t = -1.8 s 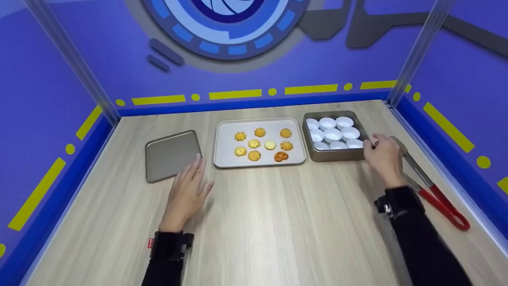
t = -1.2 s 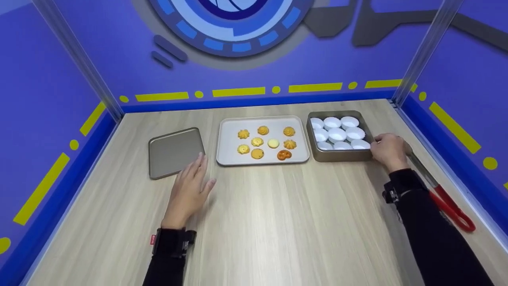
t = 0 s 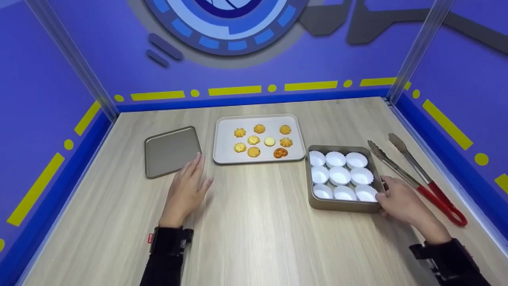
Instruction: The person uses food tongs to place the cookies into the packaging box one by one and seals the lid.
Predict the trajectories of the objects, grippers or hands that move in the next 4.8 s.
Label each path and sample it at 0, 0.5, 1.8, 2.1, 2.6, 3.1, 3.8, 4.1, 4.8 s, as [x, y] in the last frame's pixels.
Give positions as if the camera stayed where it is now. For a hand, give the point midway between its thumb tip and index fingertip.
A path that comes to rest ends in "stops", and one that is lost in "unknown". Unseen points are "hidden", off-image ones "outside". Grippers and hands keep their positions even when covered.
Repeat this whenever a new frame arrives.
square metal tin with white paper cups: [343, 178] [318, 191] [264, 196] stops
metal tongs with red handles: [420, 180] [420, 180] [420, 180] [420, 180] [420, 180] [412, 170] [326, 157] [325, 160] [324, 161]
left hand: [210, 169] [219, 170] [232, 180] stops
right hand: [382, 188] [355, 197] [299, 196] [321, 180] [417, 178] [406, 169] [323, 160] [319, 163] [316, 164]

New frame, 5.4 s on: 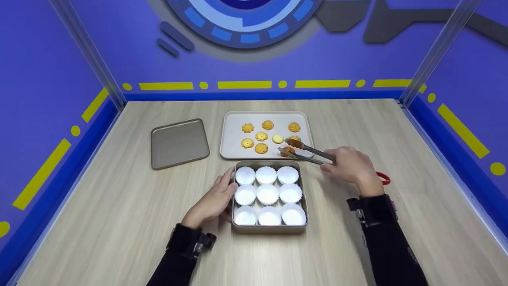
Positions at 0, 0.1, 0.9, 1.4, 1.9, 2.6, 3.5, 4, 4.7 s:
metal tongs with red handles: [333, 161] [334, 160] [332, 160] [331, 160] [330, 159] [331, 159] [326, 158] [330, 157] [298, 178]
brown pretzel-shaped cookie: [287, 151] [287, 151] [287, 151] [287, 149] [287, 149] [288, 148] [286, 147] [290, 144] [247, 172]
right hand: [324, 163] [326, 163] [323, 161] [322, 162] [320, 162] [322, 163] [319, 163] [323, 162] [293, 181]

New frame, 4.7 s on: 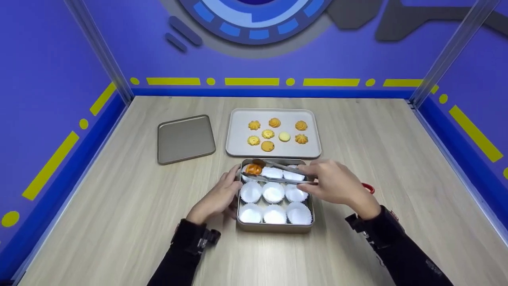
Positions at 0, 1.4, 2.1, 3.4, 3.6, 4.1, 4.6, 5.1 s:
metal tongs with red handles: [306, 177] [302, 177] [302, 173] [343, 156] stops
right hand: [300, 180] [296, 180] [296, 176] [336, 158] stops

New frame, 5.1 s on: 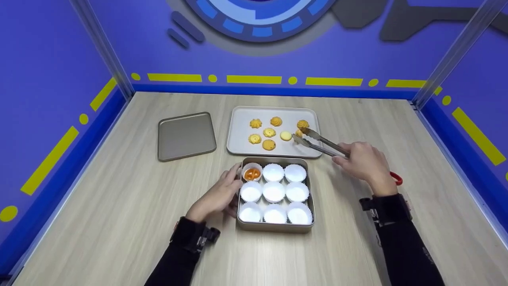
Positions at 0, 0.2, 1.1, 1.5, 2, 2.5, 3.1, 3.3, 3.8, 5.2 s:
metal tongs with red handles: [345, 155] [341, 157] [343, 157] [345, 156] [345, 157] [346, 154] [344, 163] [340, 164] [332, 166] [344, 141]
golden ridged flower cookie: [300, 133] [298, 139] [298, 139] [299, 136] [296, 136] [294, 133] [278, 152] [275, 162] [273, 169] [272, 175]
right hand: [337, 158] [334, 161] [336, 158] [337, 159] [336, 156] [338, 153] [332, 166] [329, 170] [322, 172] [338, 144]

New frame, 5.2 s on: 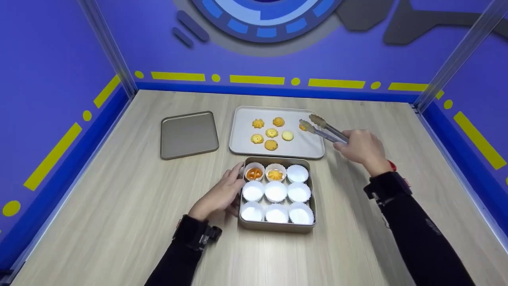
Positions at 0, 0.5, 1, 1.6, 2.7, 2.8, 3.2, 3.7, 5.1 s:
metal tongs with red handles: [346, 142] [343, 143] [343, 144] [350, 147] [355, 166] [353, 164] [348, 164] [349, 164] [333, 145]
golden swirl cookie: [305, 126] [305, 126] [307, 124] [307, 125] [295, 168] [296, 168] [295, 170] [295, 170] [295, 176]
right hand: [340, 145] [335, 146] [338, 149] [342, 150] [346, 176] [344, 174] [342, 174] [341, 174] [327, 151]

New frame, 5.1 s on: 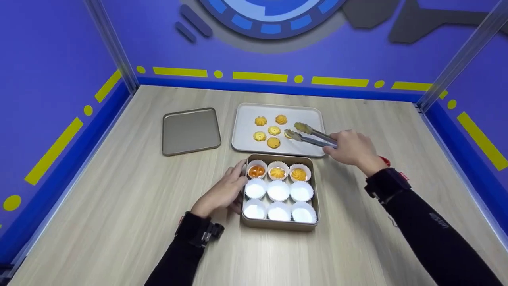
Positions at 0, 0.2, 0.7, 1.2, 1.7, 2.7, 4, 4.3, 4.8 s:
metal tongs with red handles: [337, 144] [334, 145] [333, 147] [335, 147] [339, 150] [318, 189] [316, 190] [333, 175] [329, 149]
pale yellow round cookie: [289, 133] [289, 133] [291, 132] [292, 131] [286, 132] [256, 184] [256, 191] stops
right hand: [330, 150] [326, 150] [327, 153] [328, 153] [329, 155] [310, 193] [308, 195] [318, 177] [320, 156]

